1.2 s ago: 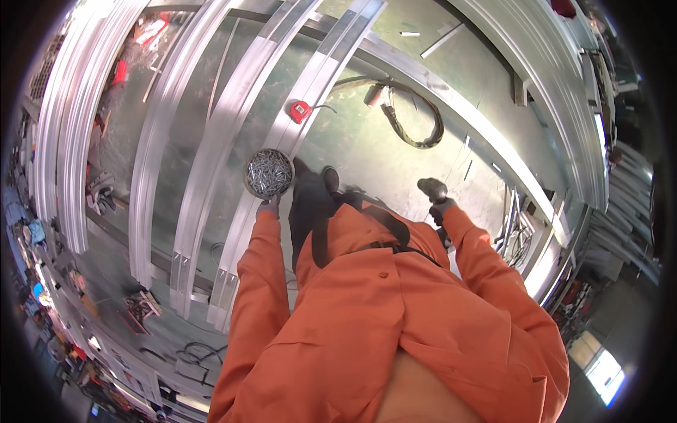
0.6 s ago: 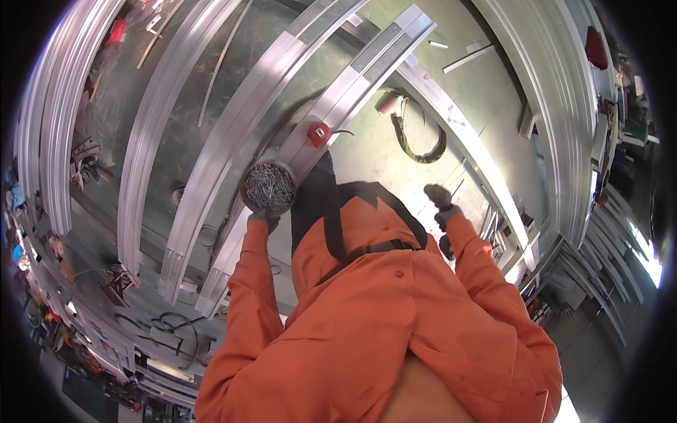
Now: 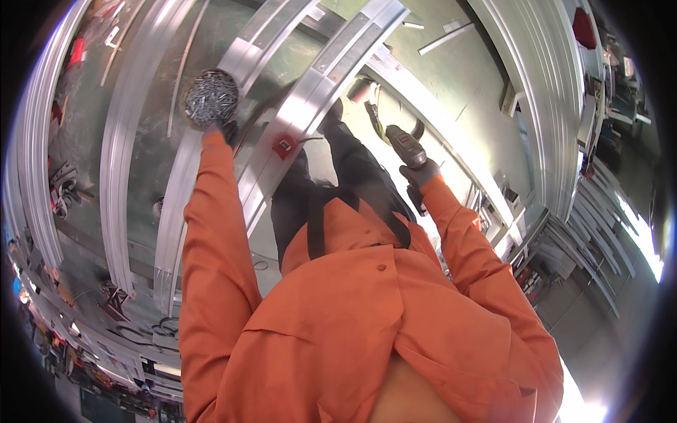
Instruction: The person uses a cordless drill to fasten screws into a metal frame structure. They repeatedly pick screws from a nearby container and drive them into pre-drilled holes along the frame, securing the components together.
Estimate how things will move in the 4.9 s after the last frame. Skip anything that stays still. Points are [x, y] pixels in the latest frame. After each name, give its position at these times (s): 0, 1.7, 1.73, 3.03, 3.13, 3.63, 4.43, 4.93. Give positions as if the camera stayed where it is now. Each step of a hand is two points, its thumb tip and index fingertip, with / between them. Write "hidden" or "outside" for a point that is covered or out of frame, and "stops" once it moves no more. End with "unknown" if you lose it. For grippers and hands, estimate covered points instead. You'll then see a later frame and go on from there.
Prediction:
cordless drill: [406, 147] [384, 37] [385, 36] [387, 35] [387, 34] [389, 33] [387, 29] [403, 35]
left hand: [214, 114]/[225, 117] [359, 44]/[354, 31] stops
right hand: [401, 170]/[408, 168] [405, 40]/[404, 43] [405, 40]/[403, 42] [412, 42]/[404, 41] [412, 42]/[405, 41] [410, 39]/[405, 37] [401, 31]/[402, 29] [418, 46]/[419, 43]

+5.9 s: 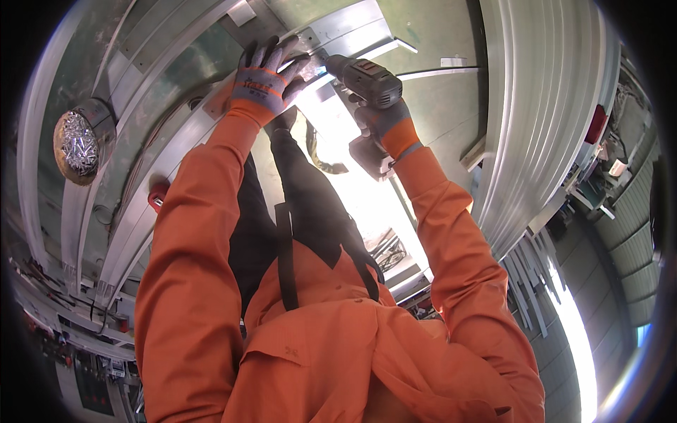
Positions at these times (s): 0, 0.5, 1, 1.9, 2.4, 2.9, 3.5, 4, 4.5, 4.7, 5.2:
cordless drill: [367, 81] [352, 81] [353, 75] [348, 76] [338, 63] [374, 122] [344, 126] [340, 125] [329, 128] stops
handful of silver rivets: hidden hidden hidden hidden hidden hidden hidden hidden [65, 173] [64, 168] [211, 134]
left hand: [302, 81]/[306, 57] [299, 82]/[305, 58] [298, 85]/[307, 61] [300, 87]/[310, 62] [299, 85]/[308, 61] [301, 83]/[307, 59] [155, 138]/[140, 114] [89, 140]/[83, 127] [58, 176]/[58, 168] [62, 167]/[63, 157] [212, 126]/[216, 120]
right hand: [355, 112]/[354, 109] [355, 99]/[361, 98] [358, 103]/[369, 100] [367, 111]/[376, 94] [355, 98]/[370, 87] [374, 153]/[381, 130] [341, 157]/[356, 140] [348, 151]/[363, 122] [357, 141]/[371, 121] [319, 134]/[328, 111] [267, 155]/[257, 128]

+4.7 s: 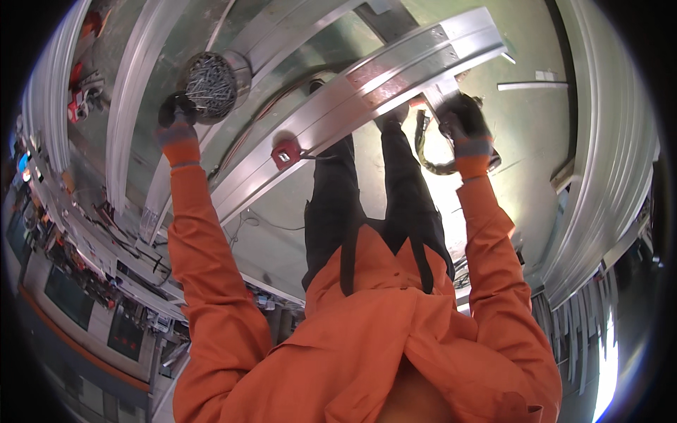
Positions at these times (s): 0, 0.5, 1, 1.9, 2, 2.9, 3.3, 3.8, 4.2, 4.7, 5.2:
cordless drill: [453, 125] [453, 125] [453, 125] [453, 125] [453, 125] [453, 125] [453, 125] [453, 125] [453, 125] [461, 120] [544, 74]
handful of silver rivets: [184, 105] [359, 97] [361, 92] [382, 63] [382, 64] [375, 57] [363, 45] [328, 3] [324, 9] hidden hidden
left hand: [182, 103]/[184, 95] [361, 90]/[363, 87] [356, 82]/[361, 79] [372, 49]/[376, 50] [375, 49]/[378, 52] [373, 50]/[373, 47] [358, 42]/[358, 40] [325, 7]/[326, 2] [323, 22]/[312, 3] outside outside
right hand: [449, 117]/[457, 99] [405, 127]/[397, 103] [457, 61]/[456, 53] [449, 63]/[452, 51] [449, 69]/[453, 54] [451, 41]/[451, 35] [445, 46]/[445, 42] [447, 44]/[445, 37] [478, 127]/[489, 116] [453, 149]/[471, 128] [529, 116]/[537, 94]

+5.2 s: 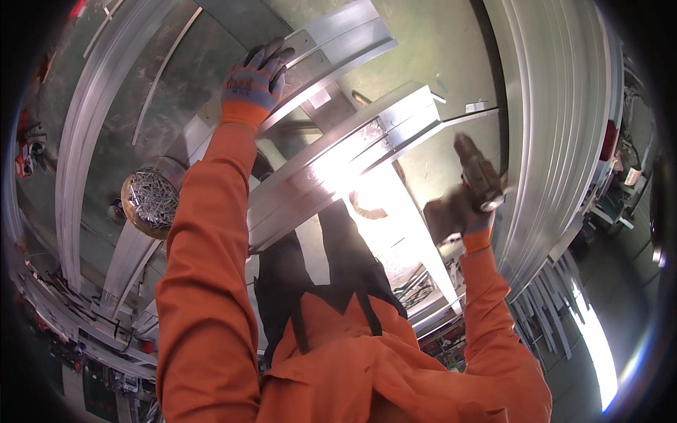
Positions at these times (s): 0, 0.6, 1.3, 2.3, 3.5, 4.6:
cordless drill: [479, 174] [310, 24] [274, 68] [263, 22] [264, 14] [378, 65]
left hand: [280, 72]/[276, 59] [284, 74]/[288, 65] [290, 75]/[296, 57] [291, 78]/[302, 57] [291, 81]/[303, 60] [278, 73]/[278, 60]
right hand: [460, 194]/[469, 172] [366, 71]/[365, 67] [360, 91]/[360, 75] [366, 73]/[376, 65] [368, 77]/[377, 68] [375, 103]/[367, 91]

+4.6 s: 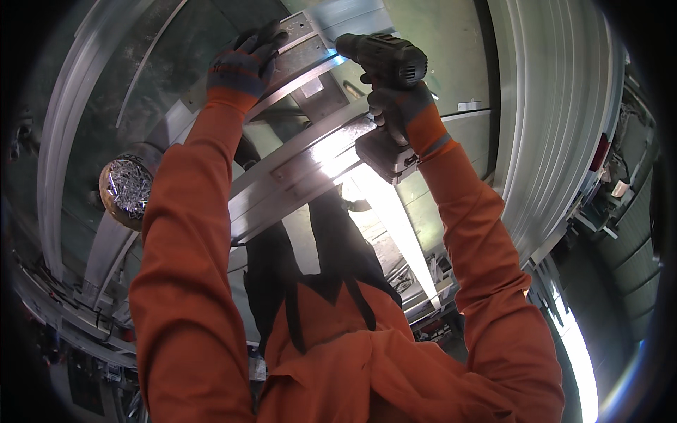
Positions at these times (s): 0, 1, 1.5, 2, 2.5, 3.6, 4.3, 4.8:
cordless drill: [386, 59] [372, 66] [373, 67] [374, 66] [366, 58] [343, 67] stops
left hand: [269, 58]/[270, 44] [266, 59]/[266, 47] [266, 60]/[266, 49] [267, 58]/[275, 42] [271, 59]/[277, 44] [295, 74]/[300, 48] [293, 78]/[297, 48] [293, 80]/[296, 47]
right hand: [371, 96]/[363, 83] [356, 102]/[352, 94] [357, 104]/[351, 89] [361, 105]/[356, 94] [363, 100]/[361, 97] [366, 90]/[373, 87] [372, 94]/[374, 86] [374, 94]/[375, 85]

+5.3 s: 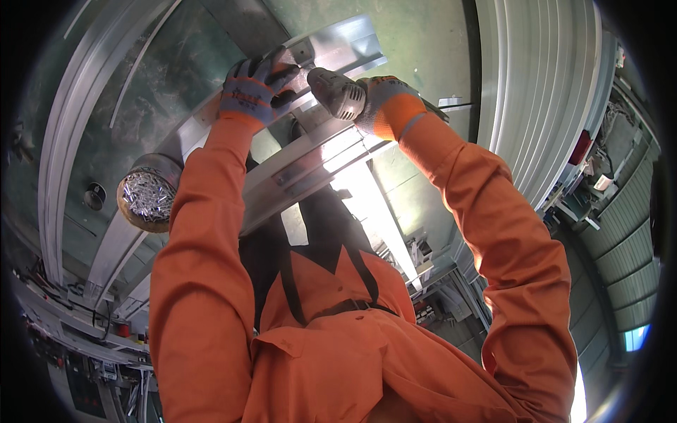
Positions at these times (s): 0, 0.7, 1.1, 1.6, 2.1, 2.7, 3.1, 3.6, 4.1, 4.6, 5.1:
cordless drill: [337, 93] [331, 92] [353, 109] [371, 180] [363, 176] [359, 188] [356, 200] [356, 200] hidden hidden hidden
left hand: [291, 96]/[296, 67] [283, 96]/[285, 67] [283, 93]/[281, 67] [261, 85]/[264, 59] [243, 78]/[241, 57] [252, 117]/[241, 105] [251, 109]/[243, 100] [250, 111]/[243, 96] [254, 117]/[246, 96] stops
right hand: [365, 113]/[363, 107] [352, 105]/[358, 97] [368, 135]/[372, 111] [366, 203]/[379, 185] [358, 191]/[377, 174] [266, 89]/[272, 74] [317, 72]/[328, 64] [316, 60]/[323, 57] [274, 104]/[286, 96] [265, 100]/[275, 98] [274, 102]/[280, 100]

